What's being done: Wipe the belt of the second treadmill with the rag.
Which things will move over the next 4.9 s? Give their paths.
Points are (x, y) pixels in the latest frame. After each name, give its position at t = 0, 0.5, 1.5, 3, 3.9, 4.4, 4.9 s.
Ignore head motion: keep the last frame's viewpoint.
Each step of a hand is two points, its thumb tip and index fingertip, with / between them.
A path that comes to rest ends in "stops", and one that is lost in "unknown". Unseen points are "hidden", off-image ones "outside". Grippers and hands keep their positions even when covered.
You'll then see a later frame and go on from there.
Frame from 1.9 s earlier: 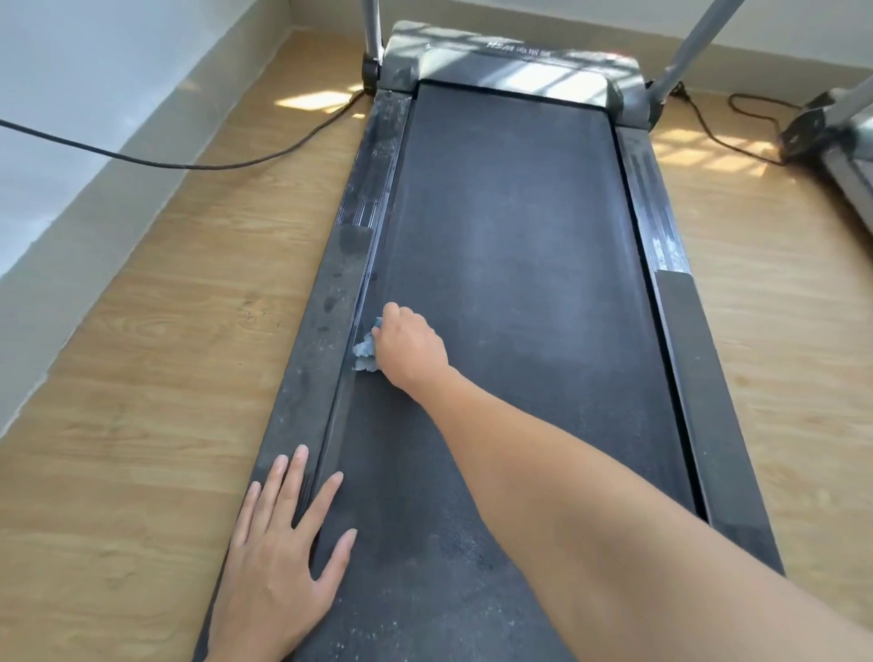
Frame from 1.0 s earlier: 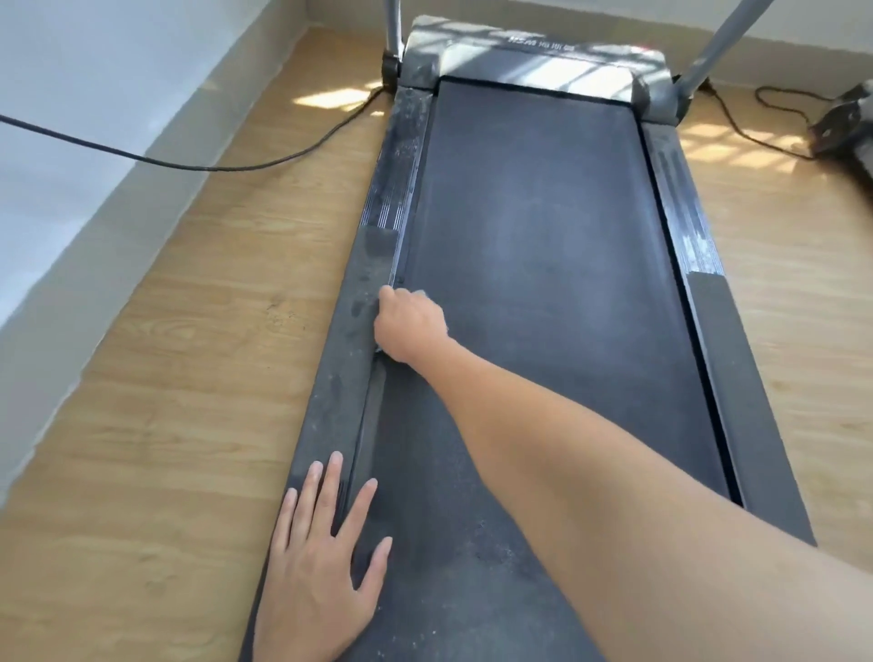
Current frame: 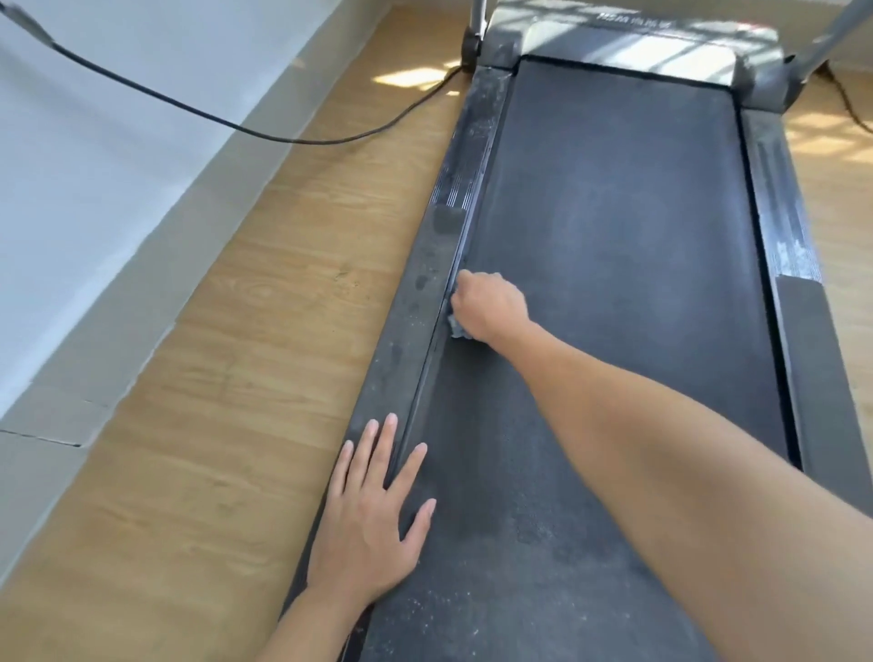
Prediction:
blue striped rag: (460, 325) (724, 405) (737, 464) (495, 387) (602, 488) (557, 466) (783, 575)
left hand: (424, 497)/(417, 441) (429, 503)/(418, 445) (428, 503)/(415, 445) (424, 497)/(398, 435) (385, 480)/(394, 432) (363, 485)/(379, 455) (390, 490)/(388, 465)
right hand: (471, 294)/(473, 297) (739, 402)/(749, 399) (752, 462)/(756, 456) (455, 406)/(462, 394) (549, 504)/(558, 511) (542, 509)/(548, 507) (750, 638)/(751, 619)

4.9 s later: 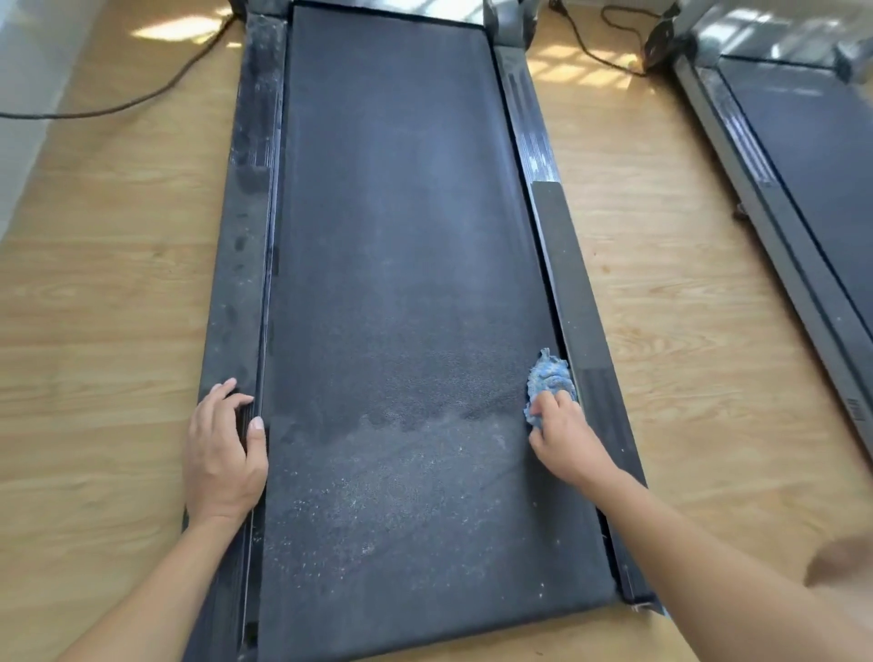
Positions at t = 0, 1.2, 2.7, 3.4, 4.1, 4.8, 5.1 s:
blue striped rag: (550, 384) (619, 331) (624, 330) (616, 342) (654, 289) (571, 340) (553, 328)
left hand: (253, 422)/(248, 405) (593, 318)/(537, 347) (621, 276)/(609, 293) (611, 382)/(605, 355) (623, 264)/(598, 279) (599, 292)/(562, 304) (576, 349)/(542, 259)
right hand: (537, 429)/(538, 418) (665, 294)/(694, 256) (648, 347)/(635, 285) (670, 280)/(615, 297) (701, 236)/(667, 253) (619, 278)/(525, 302) (575, 321)/(536, 302)

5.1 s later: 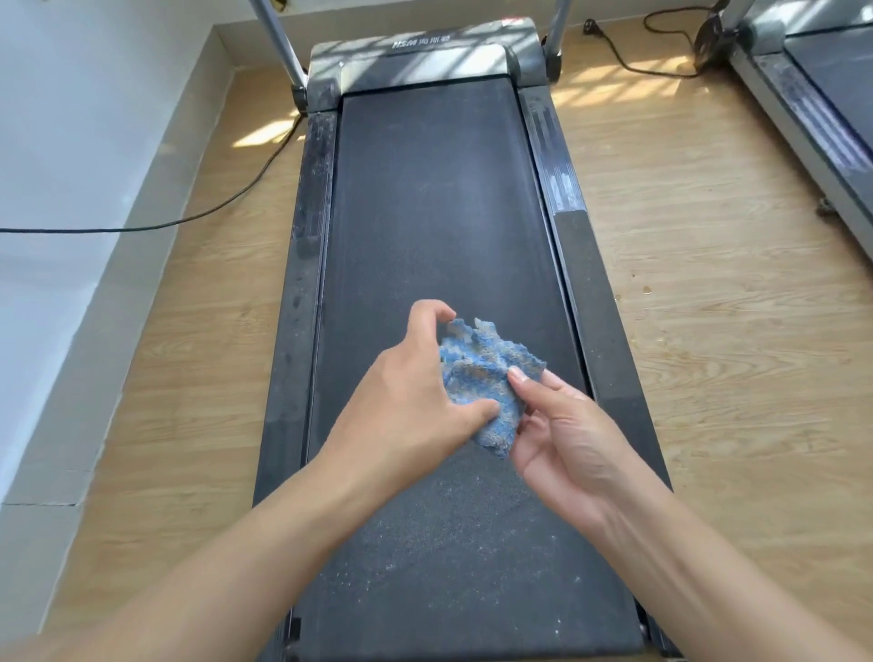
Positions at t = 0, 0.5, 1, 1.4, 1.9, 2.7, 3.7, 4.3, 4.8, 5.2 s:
blue striped rag: (484, 378) (458, 384) (357, 431) (362, 416) (343, 386) (326, 411) (323, 180) (320, 309) (312, 356) (297, 545)
left hand: (496, 398)/(460, 324) (444, 391)/(421, 383) (245, 431)/(249, 427) (305, 457)/(285, 422) (299, 461)/(282, 423) (289, 466)/(285, 430) (318, 355)/(299, 333) (302, 351)/(298, 325) (272, 519)/(250, 494) (260, 528)/(247, 498)
right hand: (505, 371)/(478, 354) (468, 376)/(470, 354) (390, 398)/(384, 367) (351, 439)/(355, 438) (350, 406)/(345, 379) (356, 424)/(328, 402) (335, 181)/(339, 188) (329, 312)/(329, 311) (320, 354)/(325, 345) (308, 564)/(296, 541)

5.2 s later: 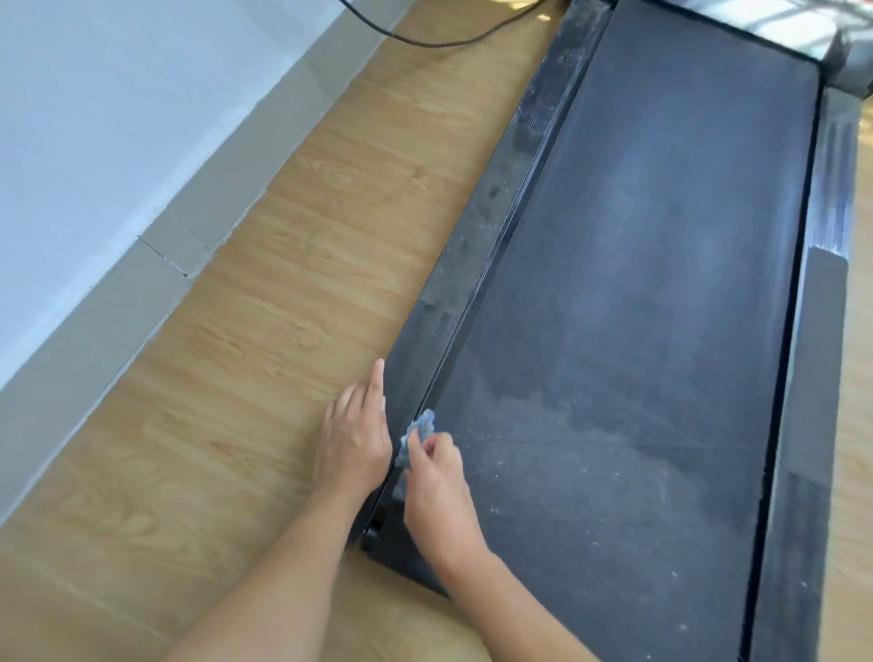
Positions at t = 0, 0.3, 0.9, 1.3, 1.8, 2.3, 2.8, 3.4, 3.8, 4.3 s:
blue striped rag: (416, 438) (404, 480) (400, 467) (490, 380) (472, 352) (484, 320) (526, 334) (541, 350) (565, 378) (548, 463)
left hand: (377, 400)/(371, 362) (376, 399)/(371, 360) (364, 409)/(366, 365) (371, 406)/(372, 364) (369, 406)/(371, 365) (371, 403)/(368, 367) (386, 402)/(364, 379) (384, 400)/(361, 380) (385, 401)/(364, 379) (384, 416)/(398, 370)
right hand: (415, 462)/(409, 433) (409, 489)/(407, 469) (399, 485)/(397, 478) (502, 386)/(498, 379) (472, 373)/(471, 368) (502, 346)/(492, 324) (553, 365)/(538, 343) (558, 376)/(540, 357) (584, 393)/(566, 386) (569, 480)/(553, 473)

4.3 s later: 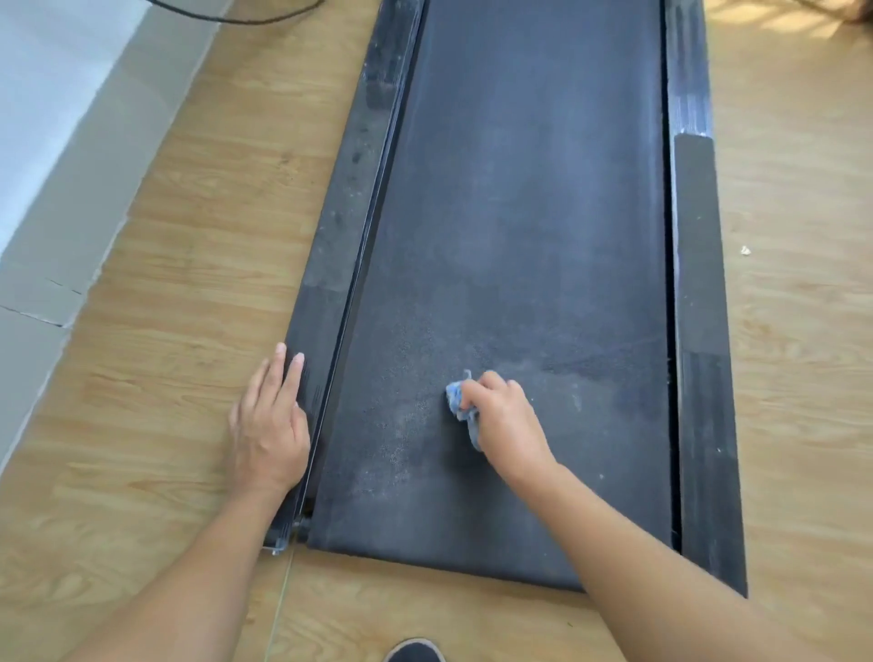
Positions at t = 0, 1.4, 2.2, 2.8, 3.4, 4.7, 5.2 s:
blue striped rag: (462, 404) (530, 323) (556, 491) (587, 496) (630, 521) (618, 472) (575, 426)
left hand: (294, 405)/(299, 357) (358, 405)/(362, 363) (360, 404)/(361, 364) (358, 403)/(358, 362) (359, 403)/(358, 362) (354, 406)/(357, 364) (404, 411)/(410, 394)
right hand: (487, 414)/(467, 412) (551, 348)/(534, 330) (575, 512)/(559, 496) (601, 524)/(587, 511) (651, 551)/(633, 530) (635, 495)/(620, 479) (596, 428)/(572, 401)

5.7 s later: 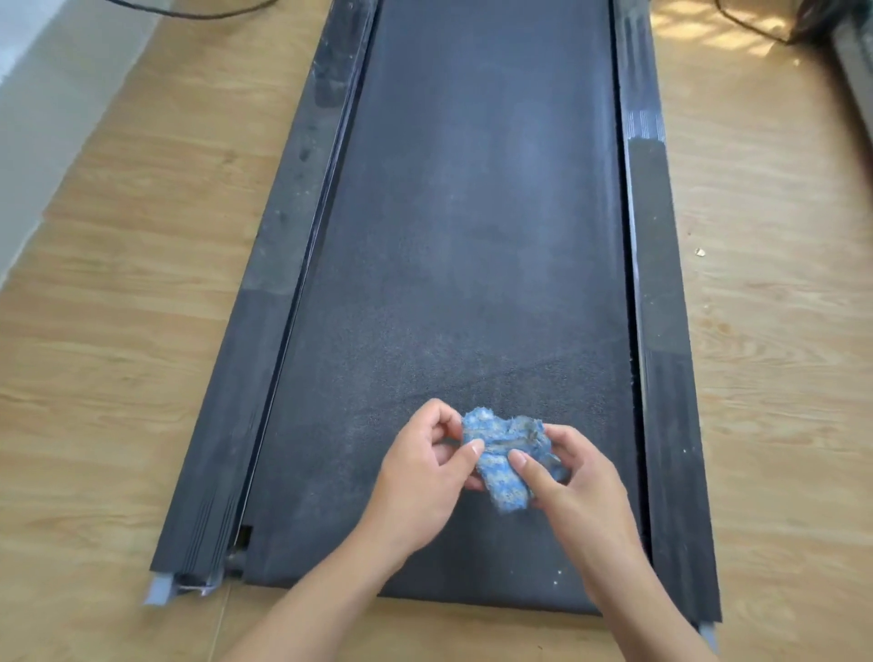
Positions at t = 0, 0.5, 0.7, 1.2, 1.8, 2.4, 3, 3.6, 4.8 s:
blue striped rag: (506, 455) (566, 403) (597, 357) (344, 305) (596, 351) (449, 346) (340, 358) (594, 404) (311, 399)
left hand: (472, 443)/(458, 441) (294, 390)/(288, 354) (290, 398)/(276, 353) (273, 396)/(264, 344) (285, 400)/(270, 351) (246, 409)/(262, 360) (249, 406)/(266, 357) (258, 403)/(272, 361) (240, 402)/(259, 362)
right hand: (511, 454)/(522, 434) (554, 411)/(565, 402) (599, 361)/(606, 360) (325, 313)/(324, 309) (595, 362)/(597, 361) (461, 373)/(453, 364) (359, 392)/(344, 379) (591, 421)/(588, 418) (278, 421)/(279, 415)

